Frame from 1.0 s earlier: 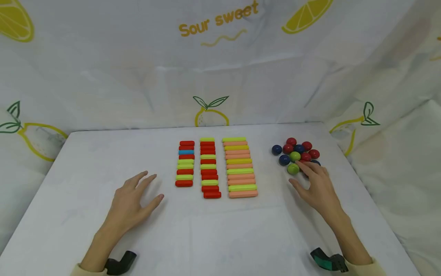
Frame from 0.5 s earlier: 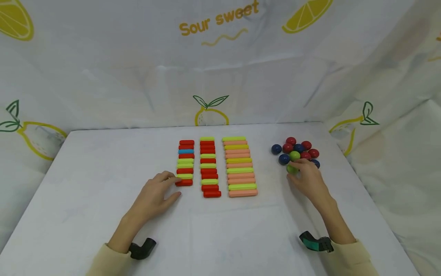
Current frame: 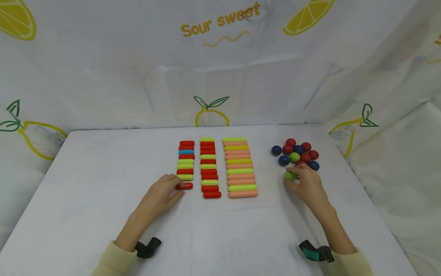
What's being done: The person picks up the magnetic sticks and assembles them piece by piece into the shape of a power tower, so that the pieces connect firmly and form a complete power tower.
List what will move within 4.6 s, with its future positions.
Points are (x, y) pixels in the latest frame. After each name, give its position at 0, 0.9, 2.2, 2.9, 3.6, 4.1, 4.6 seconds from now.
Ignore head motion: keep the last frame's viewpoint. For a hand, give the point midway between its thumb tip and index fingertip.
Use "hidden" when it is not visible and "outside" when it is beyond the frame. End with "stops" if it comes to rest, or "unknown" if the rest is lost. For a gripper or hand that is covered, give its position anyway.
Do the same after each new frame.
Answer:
green magnetic ball: (290, 176) (222, 202) (179, 209) (177, 206) (177, 203) (177, 204) (175, 212)
short red magnetic stick: (184, 186) (197, 209) (194, 214) (193, 204) (192, 200) (192, 201) (183, 205)
dark blue magnetic ball: hidden (312, 174) (312, 174) (310, 175) (230, 181) (208, 194) (195, 194)
left hand: (188, 191) (204, 214) (194, 213) (197, 207) (198, 204) (197, 205) (198, 201)
right hand: (291, 177) (222, 206) (281, 174) (312, 176) (232, 185) (208, 199) (196, 196)

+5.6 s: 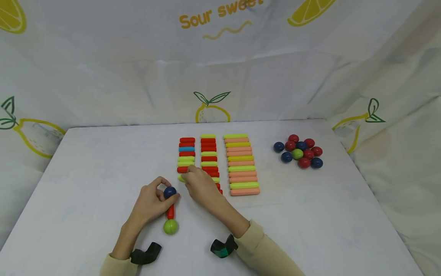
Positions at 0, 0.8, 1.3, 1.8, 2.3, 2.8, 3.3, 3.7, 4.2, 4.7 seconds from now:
green magnetic ball: (171, 227) (168, 229) (171, 234) (182, 238) (182, 243) (190, 232) (191, 231) (190, 235) (191, 236) (197, 221)
short red magnetic stick: (170, 211) (168, 214) (168, 216) (172, 225) (173, 227) (177, 221) (179, 223) (176, 226) (177, 227) (179, 219)
dark blue magnetic ball: (170, 192) (169, 194) (166, 199) (162, 209) (163, 213) (165, 211) (165, 210) (164, 212) (164, 213) (164, 221)
short lime magnetic stick: (183, 179) (183, 195) (182, 198) (176, 203) (179, 205) (179, 203) (179, 204) (177, 206) (177, 206) (174, 201)
red magnetic ball: (304, 163) (304, 163) (304, 163) (304, 163) (305, 162) (304, 163) (292, 162) (220, 184) (190, 197) (183, 189)
left hand: (179, 194) (180, 195) (180, 206) (183, 208) (185, 216) (188, 214) (188, 208) (186, 209) (187, 210) (184, 197)
right hand: (187, 181) (184, 198) (185, 200) (218, 180) (303, 159) (307, 165) (293, 161) (222, 186) (191, 200) (190, 176)

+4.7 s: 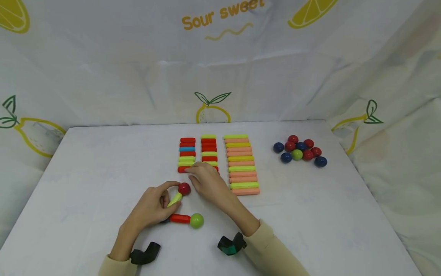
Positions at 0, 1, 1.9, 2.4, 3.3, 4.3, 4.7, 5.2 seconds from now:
green magnetic ball: (197, 221) (197, 218) (195, 218) (199, 213) (199, 207) stops
short red magnetic stick: (180, 219) (180, 219) (179, 218) (182, 214) (183, 207) stops
dark blue magnetic ball: (165, 220) (162, 221) (162, 222) (166, 212) (167, 206) stops
short red magnetic stick: (184, 169) (187, 179) (185, 198) (191, 200) (191, 194) stops
short lime magnetic stick: (185, 163) (185, 163) (185, 163) (185, 163) (186, 162) (181, 174) stops
right hand: (191, 176) (187, 183) (187, 200) (189, 172) (186, 160) (186, 174) (189, 161) (187, 168)

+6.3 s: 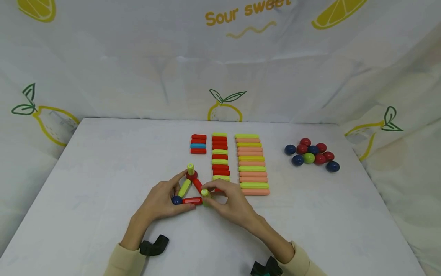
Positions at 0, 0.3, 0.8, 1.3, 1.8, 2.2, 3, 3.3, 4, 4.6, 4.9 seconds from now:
green magnetic ball: (206, 202) (207, 201) (208, 201) (209, 202) (209, 203) (205, 189) (201, 178) (192, 166) stops
short red magnetic stick: (192, 201) (192, 201) (192, 201) (193, 206) (194, 211) (196, 200) (198, 192) (196, 179) stops
dark blue magnetic ball: (177, 200) (177, 200) (177, 200) (177, 212) (179, 220) (186, 215) (195, 207) (202, 191) stops
short lime magnetic stick: (185, 188) (184, 188) (184, 188) (183, 191) (181, 203) (181, 202) (183, 198) (187, 190) stops
red magnetic ball: (192, 176) (192, 176) (192, 177) (187, 181) (181, 188) (175, 187) (171, 188) stops
short red magnetic stick: (198, 185) (199, 186) (199, 187) (197, 190) (195, 194) (190, 186) (186, 182) (181, 177) stops
short lime magnetic stick: (191, 169) (191, 169) (190, 169) (185, 175) (180, 181) (171, 180) (169, 181) stops
short lime magnetic stick: (205, 193) (208, 195) (208, 195) (209, 196) (209, 198) (205, 182) (201, 171) (191, 160) stops
short red magnetic stick: (198, 151) (198, 151) (198, 151) (198, 151) (196, 155) (197, 156) (209, 145) (203, 166) (199, 183) (201, 184) (202, 185)
left hand: (197, 190) (197, 189) (196, 189) (193, 187) (193, 190) (186, 186) (180, 189) stops
right hand: (207, 196) (209, 198) (211, 197) (206, 157) (200, 158) (199, 158) (211, 147) (205, 166) (200, 186) (205, 185) (250, 161)

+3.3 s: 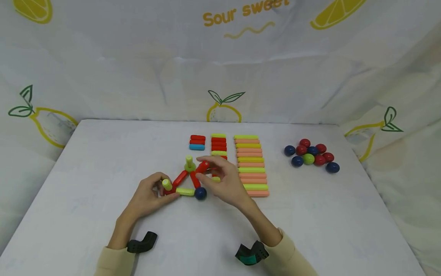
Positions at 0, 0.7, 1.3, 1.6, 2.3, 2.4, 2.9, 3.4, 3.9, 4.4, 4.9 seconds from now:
short red magnetic stick: (202, 168) (198, 184) (199, 185) (202, 188) stops
dark blue magnetic ball: (297, 161) (297, 161) (297, 161) (297, 161) (297, 163) (297, 160) (218, 151) (186, 154) stops
right hand: (203, 168) (199, 188) (204, 186) (249, 162) (301, 161) (299, 158) (219, 152) (185, 156) (224, 144) (290, 148) (290, 153)

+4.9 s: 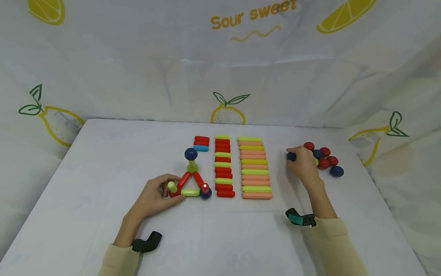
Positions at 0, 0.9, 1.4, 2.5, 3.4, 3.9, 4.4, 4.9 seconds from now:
dark blue magnetic ball: (291, 156) (226, 166) (205, 184) (209, 182) stops
green magnetic ball: (316, 162) (316, 162) (316, 162) (312, 161) (311, 163) (307, 162) (254, 147) (180, 172)
right hand: (294, 155) (226, 169) (205, 189) (308, 158) (314, 163) (308, 160) (255, 149) (180, 175)

